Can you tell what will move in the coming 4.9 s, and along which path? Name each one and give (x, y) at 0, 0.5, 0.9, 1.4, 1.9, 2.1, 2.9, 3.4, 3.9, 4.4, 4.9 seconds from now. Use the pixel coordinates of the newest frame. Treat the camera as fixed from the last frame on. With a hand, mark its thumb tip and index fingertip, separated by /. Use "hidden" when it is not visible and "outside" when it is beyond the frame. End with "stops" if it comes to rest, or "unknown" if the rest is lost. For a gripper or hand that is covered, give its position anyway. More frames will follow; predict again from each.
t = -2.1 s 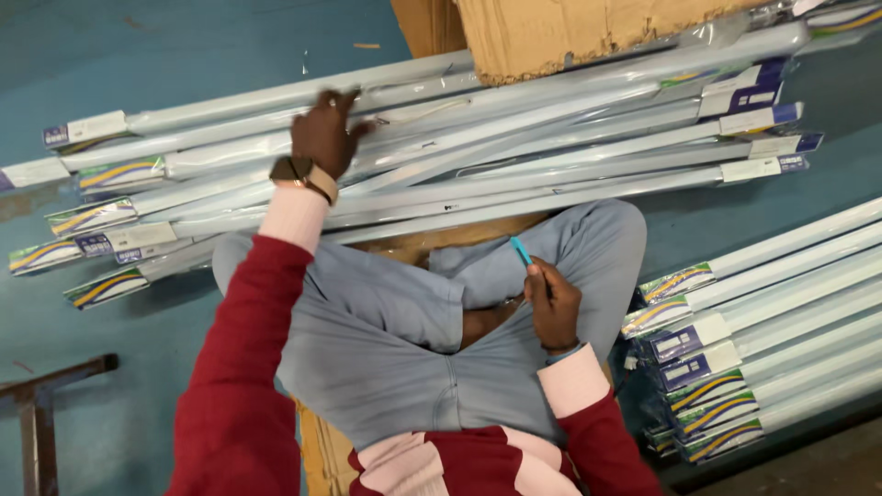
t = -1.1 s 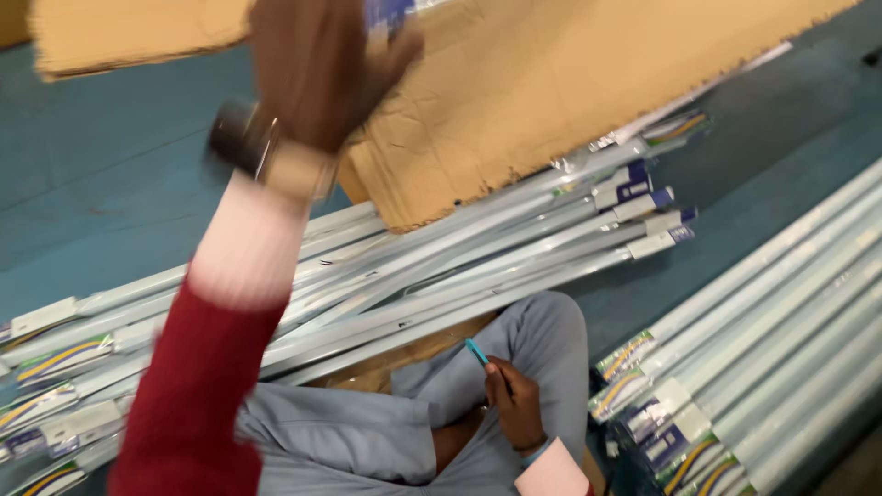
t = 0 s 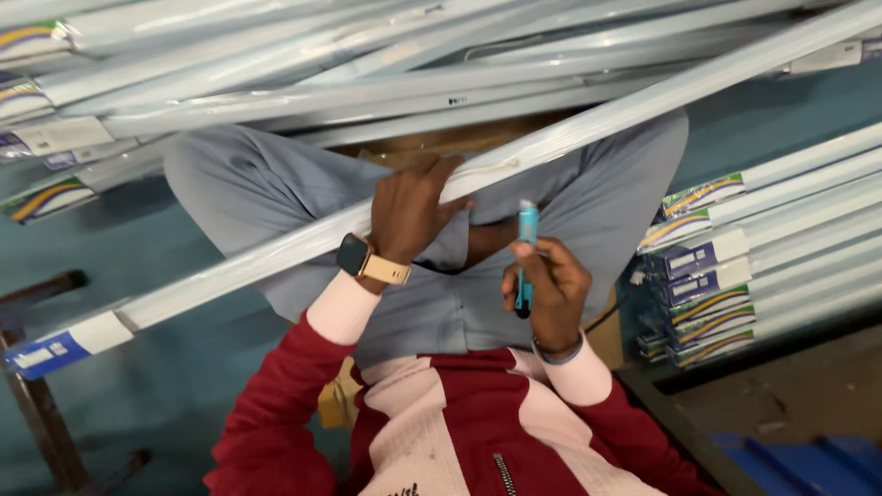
blue utility knife: (526, 254) (477, 249) (440, 272) (460, 260) (463, 247) (455, 259) (484, 136) (498, 153) stops
plastic-wrapped white tube light: (503, 163) (480, 176) (479, 180) (472, 178) (473, 180) (471, 180) (467, 203) (461, 218) stops
left hand: (467, 206)/(460, 160) (411, 245)/(414, 185) (409, 246)/(409, 188) (407, 244)/(408, 184) (408, 240)/(407, 185) (407, 238)/(407, 185) (428, 218)/(424, 208) (435, 220)/(432, 207) (420, 245)/(424, 222) (431, 240)/(428, 231) (414, 248)/(424, 222)
right hand: (522, 240)/(513, 241) (470, 236)/(462, 244) (443, 252)/(437, 265) (452, 239)/(445, 256) (457, 235)/(449, 246) (453, 243)/(447, 253) (476, 149)/(485, 156) (488, 166)/(495, 169) stops

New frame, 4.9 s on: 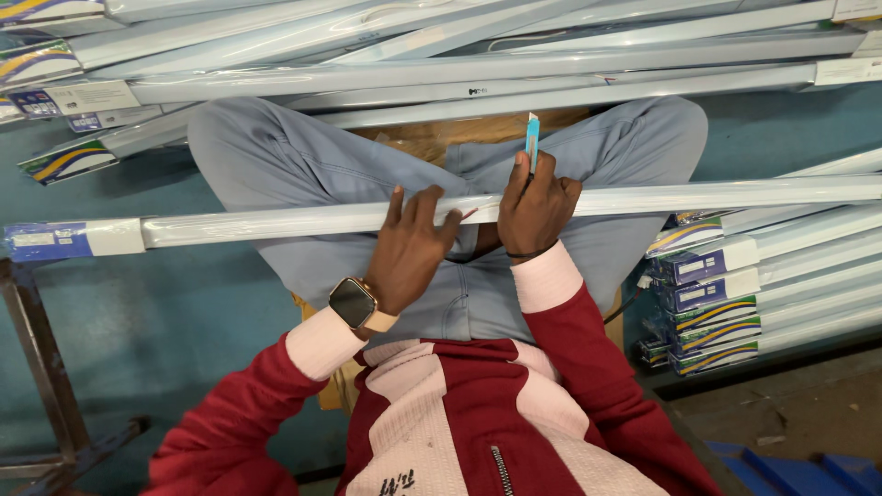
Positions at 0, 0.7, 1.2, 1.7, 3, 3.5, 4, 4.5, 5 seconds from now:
blue utility knife: (532, 146) (532, 146) (585, 164) (607, 220) (542, 237) (570, 234) (541, 197) (581, 189) (554, 207)
plastic-wrapped white tube light: (488, 209) (489, 208) (504, 207) (514, 204) (530, 194) (531, 193) (531, 193) (534, 191) (538, 191)
left hand: (437, 235)/(451, 209) (478, 226)/(462, 218) (499, 218)/(482, 170) (485, 181)/(469, 166) (506, 214)/(496, 186) (506, 214)/(498, 187) stops
right hand: (521, 156)/(527, 156) (521, 157)/(526, 157) (581, 162)/(565, 163) (608, 228)/(599, 206) (538, 238)/(542, 219) (561, 231)/(565, 211) (546, 205)/(546, 184) (585, 193)/(589, 176) (556, 211)/(561, 196)

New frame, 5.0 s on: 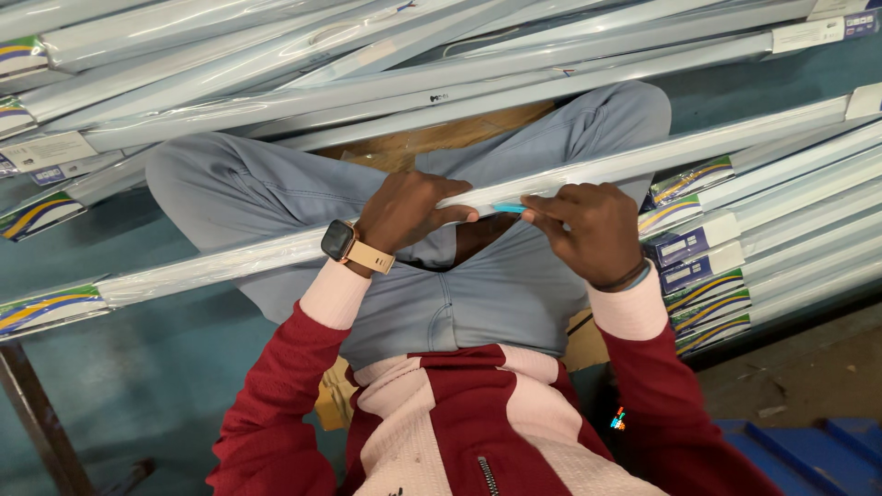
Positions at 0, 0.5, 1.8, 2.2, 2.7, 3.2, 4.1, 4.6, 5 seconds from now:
blue utility knife: (520, 209) (548, 200) (557, 124) (579, 136) (615, 200) (593, 182) stops
plastic-wrapped white tube light: (504, 194) (505, 194) (506, 193) (501, 200) (485, 208) outside outside stops
left hand: (476, 221)/(470, 195) (476, 220)/(470, 194) (506, 166)/(494, 144) (451, 240)/(440, 207) (448, 241)/(438, 205) outside unknown
right hand: (522, 213)/(525, 198) (551, 203)/(559, 189) (551, 121)/(560, 118) (570, 138)/(581, 129) (604, 197)/(607, 185) (595, 184)/(585, 188) (592, 183)/(580, 187) (595, 189)/(582, 188) (598, 191)/(582, 188)

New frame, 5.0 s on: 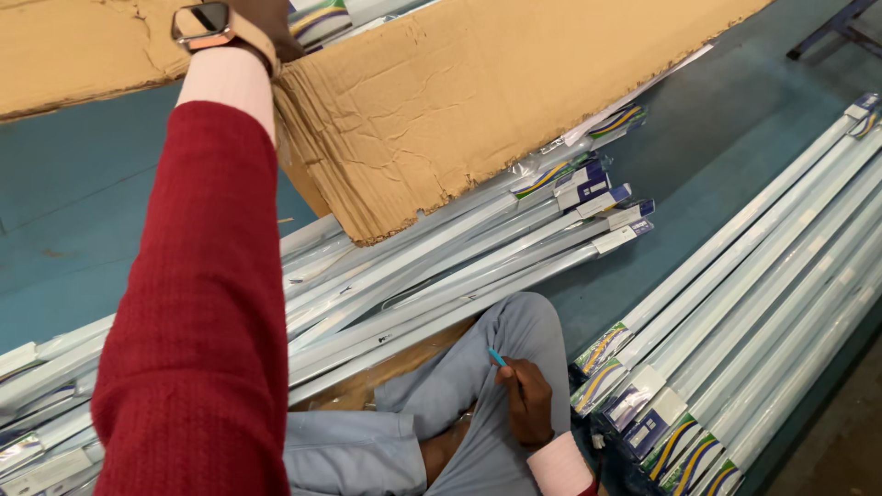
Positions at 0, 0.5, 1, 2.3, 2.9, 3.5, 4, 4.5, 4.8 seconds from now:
blue utility knife: (500, 361) (498, 358) (519, 344) (458, 418) (428, 438) (428, 441) (452, 418) (450, 422) (436, 412)
plastic-wrapped white tube light: hidden (388, 126) (377, 321) (419, 413) (420, 408) stops
right hand: (507, 367)/(500, 368) (504, 366)/(493, 365) (527, 340)/(511, 340) (458, 423)/(455, 413) (426, 446)/(427, 447) (427, 452)/(436, 456) (448, 424)/(454, 425) (454, 428)/(455, 411) (436, 415)/(437, 402)

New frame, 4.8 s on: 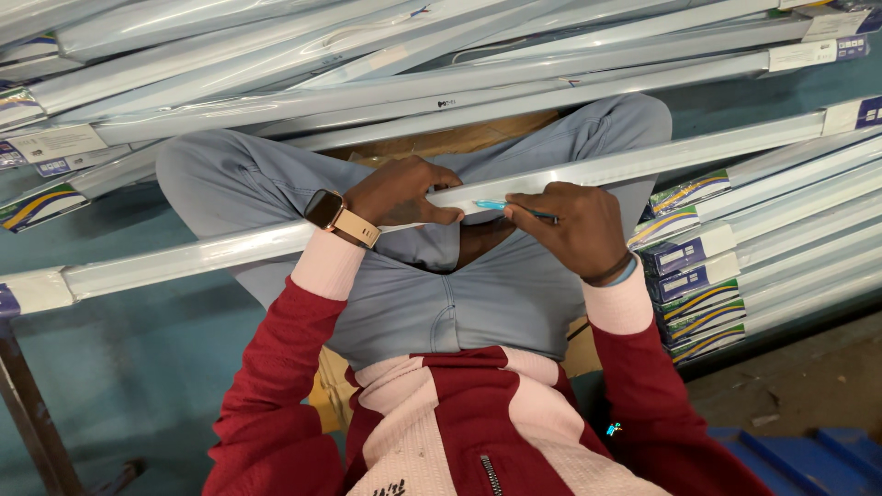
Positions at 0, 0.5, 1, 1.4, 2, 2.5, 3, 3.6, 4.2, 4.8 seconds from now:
blue utility knife: (509, 208) (519, 201) (554, 197) (523, 214) (547, 209) (563, 144) (563, 140) (567, 195) (496, 241) (486, 213)
plastic-wrapped white tube light: (482, 194) (483, 196) (487, 196) (486, 195) (481, 197) (485, 198) (485, 202) (475, 231) (513, 198) (512, 198)
left hand: (458, 221)/(458, 194) (458, 222)/(458, 191) (459, 222)/(459, 189) (458, 223)/(459, 194) (456, 221)/(456, 190) (501, 201)/(508, 189) (461, 129)/(429, 75) (409, 275)/(405, 233) (450, 237)/(454, 195) (453, 234)/(456, 195)
right hand: (507, 212)/(512, 197) (516, 206)/(523, 191) (545, 197)/(553, 187) (522, 216)/(528, 201) (543, 211)/(552, 196) (562, 138)/(567, 141) (568, 132)/(564, 148) (574, 198)/(567, 202) (495, 246)/(506, 228) (492, 215)/(506, 211)

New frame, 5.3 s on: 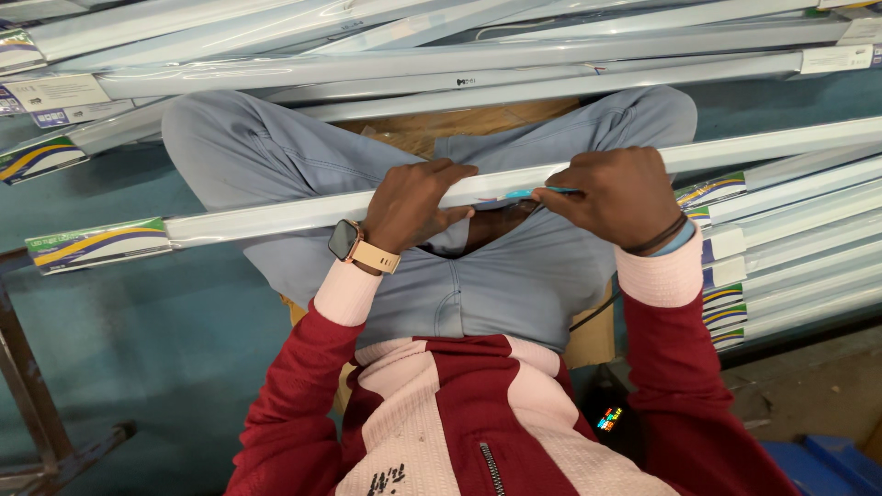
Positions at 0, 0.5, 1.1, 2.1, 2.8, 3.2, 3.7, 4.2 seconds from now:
blue utility knife: (535, 193) (556, 200) (538, 113) (527, 100) (529, 103) (535, 106) (576, 111) (606, 132)
plastic-wrapped white tube light: (531, 180) (535, 176) (537, 171) (535, 160) (525, 174) (524, 174) (538, 184) outside
left hand: (471, 215)/(473, 174) (470, 207)/(486, 191) (470, 200)/(473, 180) (485, 174)/(478, 161) (505, 124)/(497, 150) (504, 128)/(494, 152) (420, 232)/(417, 175) outside
right hand: (540, 194)/(555, 186) (549, 193)/(561, 183) (547, 102)/(552, 118) (537, 93)/(546, 110) (538, 96)/(548, 105) (542, 97)/(549, 116) (587, 101)/(581, 108) (623, 136)/(610, 138)

